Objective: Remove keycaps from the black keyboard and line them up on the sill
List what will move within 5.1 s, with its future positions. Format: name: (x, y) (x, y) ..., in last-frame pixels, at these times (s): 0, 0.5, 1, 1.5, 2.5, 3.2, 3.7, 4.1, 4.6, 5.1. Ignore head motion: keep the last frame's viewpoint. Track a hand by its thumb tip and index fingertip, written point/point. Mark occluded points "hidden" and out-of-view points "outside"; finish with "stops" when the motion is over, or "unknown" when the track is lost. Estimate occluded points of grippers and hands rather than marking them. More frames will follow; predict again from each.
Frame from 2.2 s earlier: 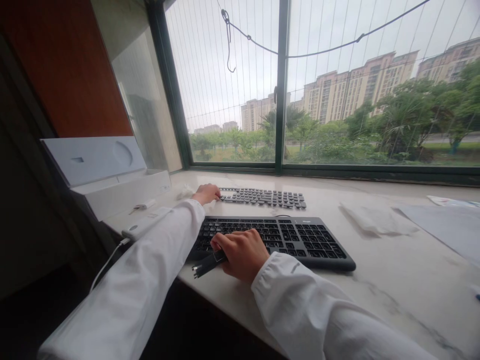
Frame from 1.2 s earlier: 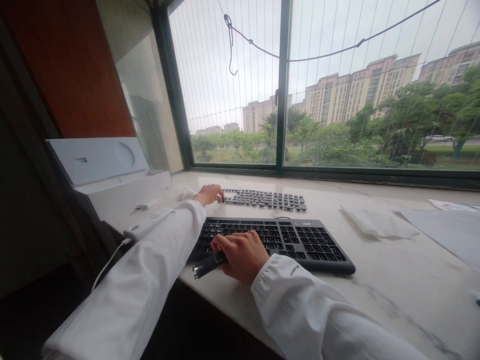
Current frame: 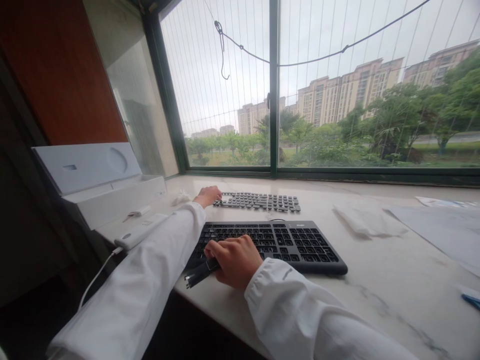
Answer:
black keycap puller tool: (204, 271) (203, 271) (205, 270) (208, 266) (204, 209) (198, 218) (199, 217) (201, 218) (194, 218) (184, 222)
left hand: (221, 199)/(220, 200) (221, 200)/(221, 200) (215, 195)/(216, 197) (198, 213)/(199, 213) (173, 262)/(178, 254) (170, 262)/(178, 254) (171, 261)/(178, 252) (171, 261)/(178, 252) (170, 262)/(177, 252) (167, 263)/(176, 255)
right hand: (216, 264)/(211, 256) (214, 263)/(212, 256) (219, 267)/(210, 257) (216, 262)/(210, 258) (191, 197)/(190, 214) (187, 208)/(192, 223) (188, 211)/(187, 223) (192, 213)/(188, 222) (182, 213)/(184, 224) unknown

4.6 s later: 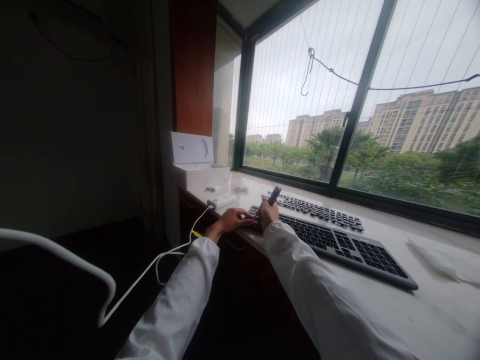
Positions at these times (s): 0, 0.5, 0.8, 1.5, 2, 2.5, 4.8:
black keycap puller tool: (271, 201) (266, 200) (263, 200) (243, 208) (254, 217) (278, 260) (275, 251)
small black keycap: hidden hidden hidden hidden (243, 211) (246, 213) (265, 197)

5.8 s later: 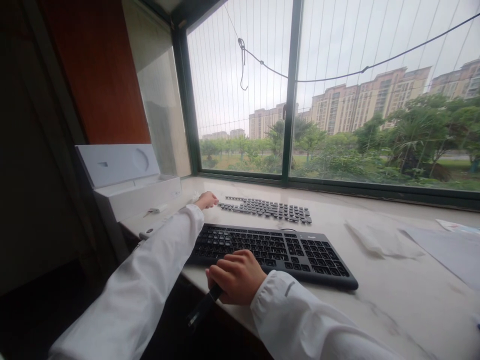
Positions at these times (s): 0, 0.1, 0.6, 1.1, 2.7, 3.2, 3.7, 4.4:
black keycap puller tool: (206, 303) (207, 303) (211, 289) (223, 260) (199, 222) (177, 232) (180, 234) (177, 237)
left hand: (221, 203)/(217, 202) (221, 201)/(217, 201) (211, 223)/(211, 224) (190, 254)/(193, 248) (184, 256)/(189, 248) (184, 254)/(188, 249) stops
right hand: (213, 279)/(218, 279) (213, 277)/(219, 279) (214, 272)/(218, 276) (223, 258)/(222, 253) (188, 215)/(195, 227) (168, 234)/(174, 244) (174, 236)/(176, 243) (171, 239)/(175, 246)

